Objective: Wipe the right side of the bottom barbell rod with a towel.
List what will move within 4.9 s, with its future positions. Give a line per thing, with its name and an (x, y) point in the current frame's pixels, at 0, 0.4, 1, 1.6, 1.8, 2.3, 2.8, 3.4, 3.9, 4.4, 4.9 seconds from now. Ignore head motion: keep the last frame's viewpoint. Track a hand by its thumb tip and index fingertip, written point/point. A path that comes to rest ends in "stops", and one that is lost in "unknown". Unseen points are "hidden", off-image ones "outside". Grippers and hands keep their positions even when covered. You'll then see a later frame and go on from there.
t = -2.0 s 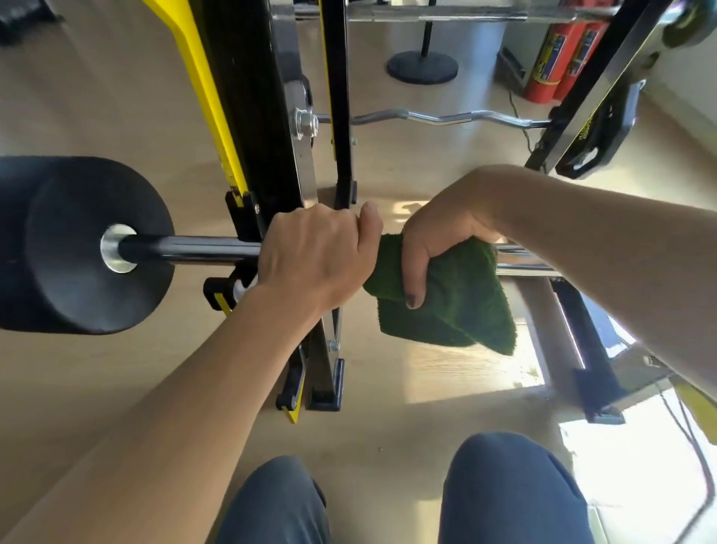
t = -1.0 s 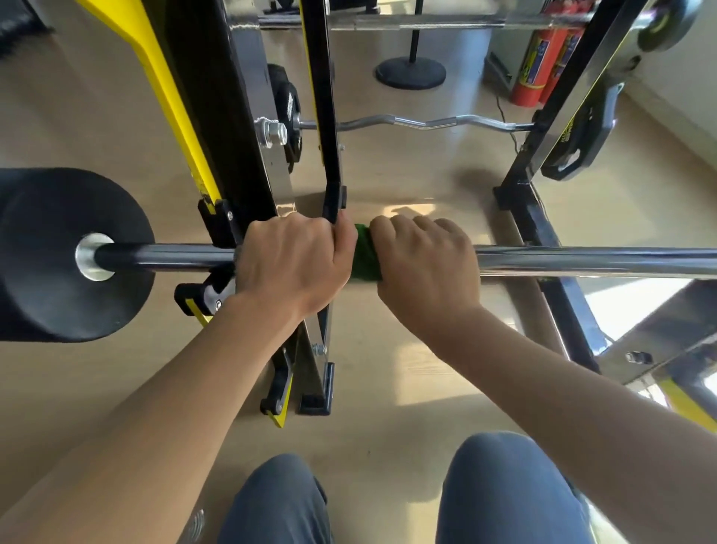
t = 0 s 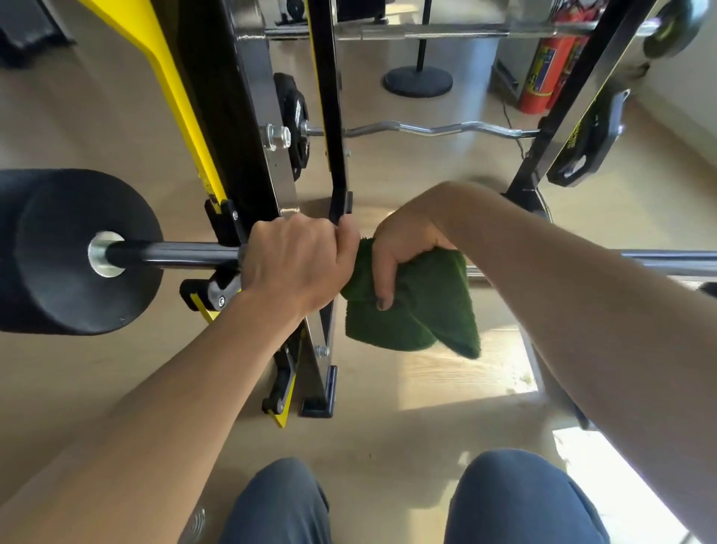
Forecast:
green towel: (420, 301) (403, 283) (397, 274) (428, 266) (470, 257) (482, 266) (496, 264) (481, 261) (396, 271) (387, 288) (367, 283)
left hand: (350, 208)/(323, 263) (347, 207)/(319, 263) (340, 208)/(317, 265) (340, 211)/(316, 267) (342, 206)/(320, 262) (341, 208)/(320, 261) (340, 209)/(318, 264) (339, 209)/(317, 265) (339, 209)/(317, 266) (335, 210)/(314, 265) (342, 207)/(318, 261)
right hand: (382, 303)/(390, 299) (401, 258)/(413, 238) (400, 224)/(426, 251) (456, 217)/(472, 254) (492, 222)/(503, 251) (507, 218)/(525, 254) (519, 222)/(533, 248) (506, 217)/(513, 241) (412, 232)/(423, 239) (378, 214)/(403, 239) (375, 216)/(401, 249)

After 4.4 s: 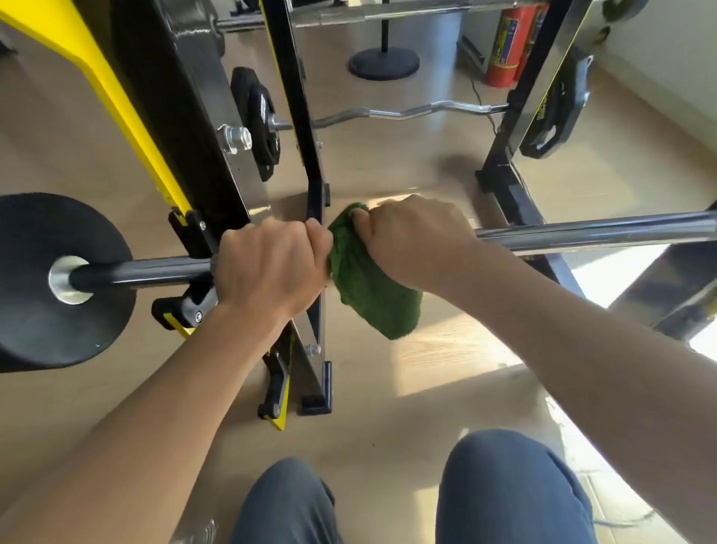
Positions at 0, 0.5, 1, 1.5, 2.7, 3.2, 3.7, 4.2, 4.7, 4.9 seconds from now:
green towel: (370, 283) (348, 280) (385, 303) (636, 253) outside (690, 266) (707, 268) outside (684, 258) (689, 202)
left hand: (308, 209)/(293, 267) (314, 206)/(296, 264) (360, 192)/(344, 243) (423, 193)/(408, 245) (594, 185)/(566, 236) (605, 184)/(580, 231) (609, 182)/(581, 238) (612, 185)/(592, 232) (618, 182)/(579, 234) (624, 184)/(583, 235)
right hand: (352, 209)/(380, 232) (350, 211)/(379, 242) (363, 217)/(394, 249) (653, 174)/(679, 222) outside (668, 187)/(649, 203) (706, 168)/(716, 203) outside/(714, 216) (688, 170)/(689, 205) outside/(702, 220)

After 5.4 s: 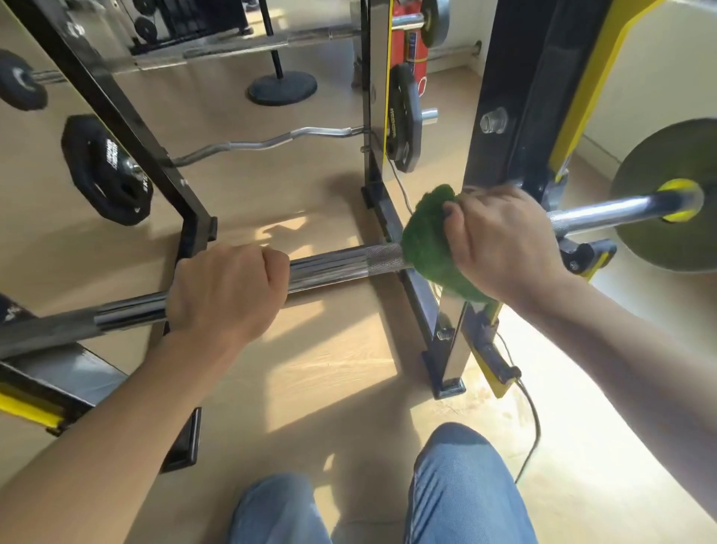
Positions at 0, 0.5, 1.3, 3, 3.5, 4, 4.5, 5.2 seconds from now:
green towel: (431, 241) (405, 289) (419, 243) (608, 216) (611, 241) (594, 229) (608, 239) (573, 201)
left hand: (263, 239)/(252, 291) (267, 236)/(259, 286) (265, 238)/(252, 290) (462, 250)/(445, 241) (461, 249)/(444, 237) (464, 248)/(444, 241) (462, 247)/(445, 238) (461, 248)/(441, 235)
right hand: (452, 193)/(464, 226) (359, 236)/(377, 261) (446, 206)/(454, 231) (626, 140)/(640, 138) (583, 168)/(617, 196) (601, 165)/(609, 197) (603, 160)/(626, 189) (611, 171)/(597, 189)

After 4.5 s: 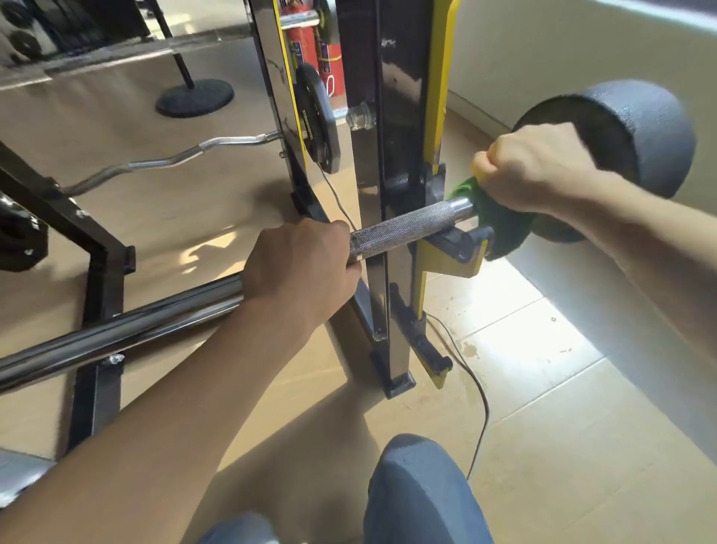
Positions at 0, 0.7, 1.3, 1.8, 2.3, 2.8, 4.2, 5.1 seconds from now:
green towel: (500, 222) (459, 190) (447, 144) (348, 211) (347, 221) (350, 253) (347, 264) (325, 291)
left hand: (357, 251)/(337, 244) (356, 252)/(335, 241) (328, 268)/(298, 244) (321, 265)/(301, 247) (321, 262)/(301, 253) (320, 265)/(302, 253) (311, 264)/(301, 255) (303, 315)/(294, 278)
right hand: (480, 145)/(507, 171) (484, 156)/(480, 175) (464, 130)/(474, 137) (361, 207)/(374, 220) (379, 170)/(389, 193) (378, 187)/(386, 198) (355, 197)/(375, 203) (347, 214)/(340, 249)

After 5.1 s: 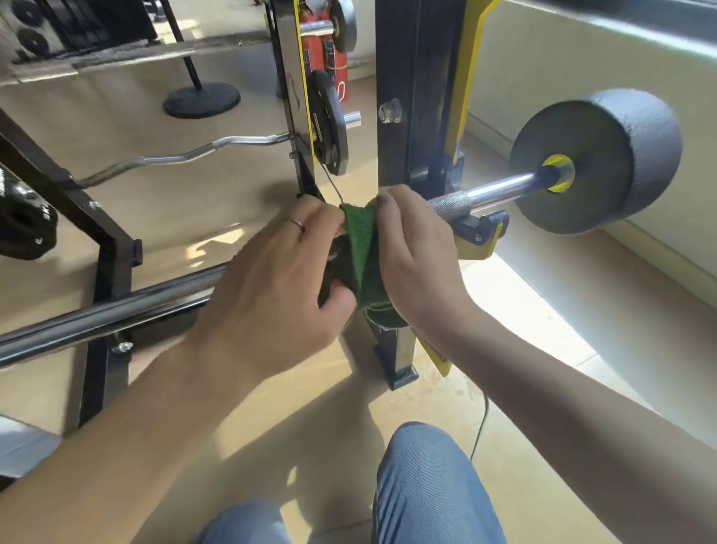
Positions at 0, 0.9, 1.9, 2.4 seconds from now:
green towel: (364, 260) (402, 339) (420, 311) (422, 337)
left hand: (345, 280)/(340, 246) (383, 290)/(402, 297) (388, 268)/(410, 275) (382, 338)/(394, 338)
right hand: (387, 193)/(377, 225) (437, 336)/(420, 332) (459, 339)/(453, 337) (476, 298)/(480, 304)

